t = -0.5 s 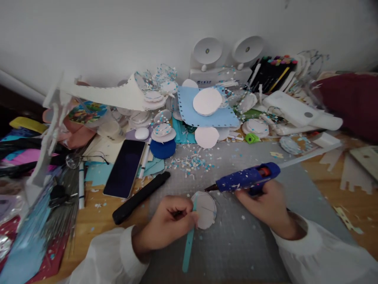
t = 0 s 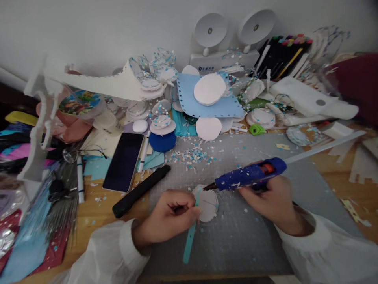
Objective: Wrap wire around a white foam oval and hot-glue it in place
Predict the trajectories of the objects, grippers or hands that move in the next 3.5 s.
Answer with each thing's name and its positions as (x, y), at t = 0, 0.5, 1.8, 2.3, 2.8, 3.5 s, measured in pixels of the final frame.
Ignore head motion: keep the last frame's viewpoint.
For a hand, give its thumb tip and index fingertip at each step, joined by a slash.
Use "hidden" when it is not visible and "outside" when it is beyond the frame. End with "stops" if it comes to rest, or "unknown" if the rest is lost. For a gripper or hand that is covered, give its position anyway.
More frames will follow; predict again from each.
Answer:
teal tweezers: (192, 229) (191, 229) (193, 233) (189, 231) (263, 193) (282, 188)
blue hot glue gun: (250, 175) (249, 175) (312, 170) stops
white foam oval with wire: (206, 204) (206, 204) (206, 204) (206, 204) (206, 204) (210, 215)
left hand: (202, 208)/(186, 225) (202, 208)/(188, 225) (200, 210)/(198, 228) (190, 199)/(185, 220) (198, 211)/(202, 193) (212, 248)/(202, 185)

